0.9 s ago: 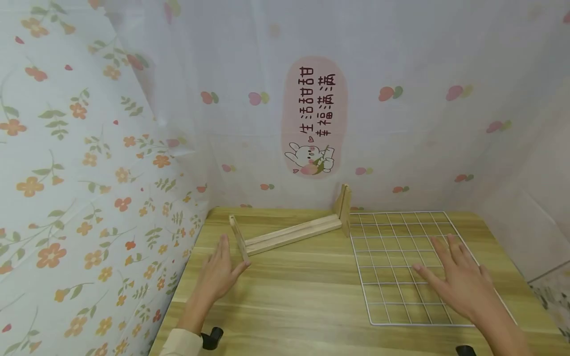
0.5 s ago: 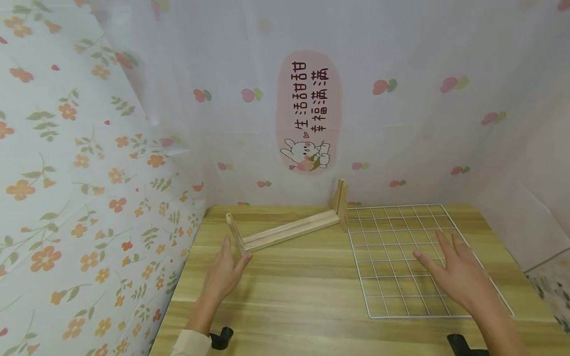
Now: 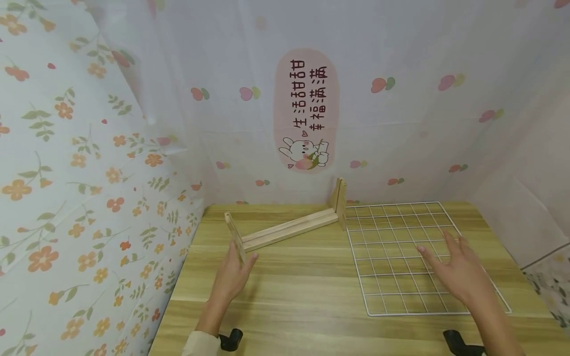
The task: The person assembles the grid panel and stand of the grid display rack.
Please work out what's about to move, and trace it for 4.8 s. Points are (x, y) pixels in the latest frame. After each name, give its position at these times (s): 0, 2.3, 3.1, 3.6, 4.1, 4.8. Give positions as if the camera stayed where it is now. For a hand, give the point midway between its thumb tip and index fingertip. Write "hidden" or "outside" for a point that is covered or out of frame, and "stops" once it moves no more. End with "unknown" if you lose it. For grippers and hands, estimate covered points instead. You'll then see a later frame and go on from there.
left hand: (246, 247) (304, 247) (340, 251) (348, 252) stops
right hand: (440, 240) (455, 256) (452, 258) (445, 258) unknown

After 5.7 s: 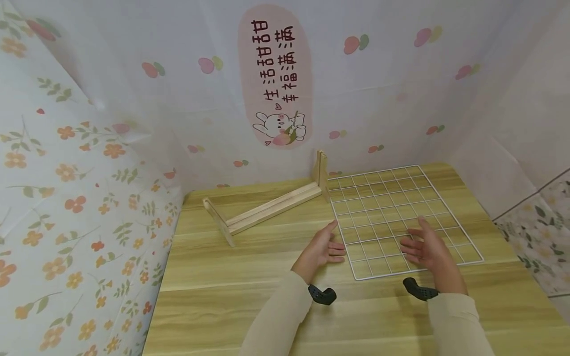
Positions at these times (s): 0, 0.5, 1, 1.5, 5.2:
right hand: (419, 225) (421, 225) (428, 221) (430, 221) unknown

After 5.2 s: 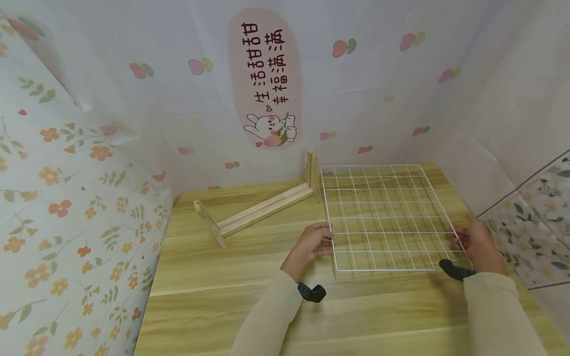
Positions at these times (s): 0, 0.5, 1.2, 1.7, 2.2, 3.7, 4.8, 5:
white wire grid panel: (386, 213) (385, 206) (383, 195) (381, 192) (377, 192) (373, 190) (370, 191) (368, 190)
left hand: (336, 231) (333, 226) (328, 221) (320, 217) (314, 216) (304, 214) (301, 217) (298, 216)

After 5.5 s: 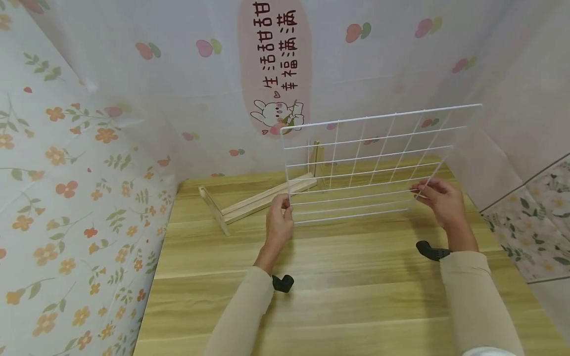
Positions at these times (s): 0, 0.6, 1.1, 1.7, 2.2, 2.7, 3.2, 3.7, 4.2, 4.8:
white wire grid panel: (365, 178) (349, 169) (336, 158) (322, 145) (305, 132) (285, 120) (264, 112) (246, 102) (238, 101) (242, 105)
left hand: (294, 205) (280, 205) (267, 198) (253, 190) (237, 183) (218, 176) (200, 172) (182, 163) (178, 163) (183, 165)
right hand: (424, 186) (412, 177) (402, 165) (391, 152) (379, 139) (361, 124) (344, 113) (327, 106) (319, 102) (319, 105)

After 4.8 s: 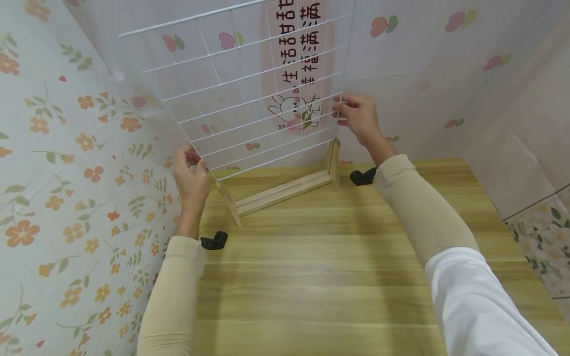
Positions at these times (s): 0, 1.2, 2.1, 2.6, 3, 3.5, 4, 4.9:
white wire grid panel: (261, 100) (266, 116) (268, 121) (269, 122) (271, 123) (271, 123) (271, 123) (272, 129)
left hand: (201, 157) (207, 163) (210, 167) (211, 167) (210, 166) (213, 168) (215, 169) (217, 172)
right hand: (338, 102) (337, 112) (336, 117) (336, 120) stops

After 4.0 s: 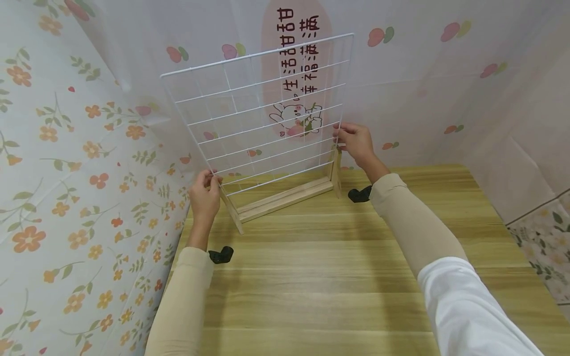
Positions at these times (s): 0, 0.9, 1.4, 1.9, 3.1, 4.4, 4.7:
white wire grid panel: (273, 130) (273, 135) (274, 138) (274, 141) (277, 151) (275, 159) (276, 161)

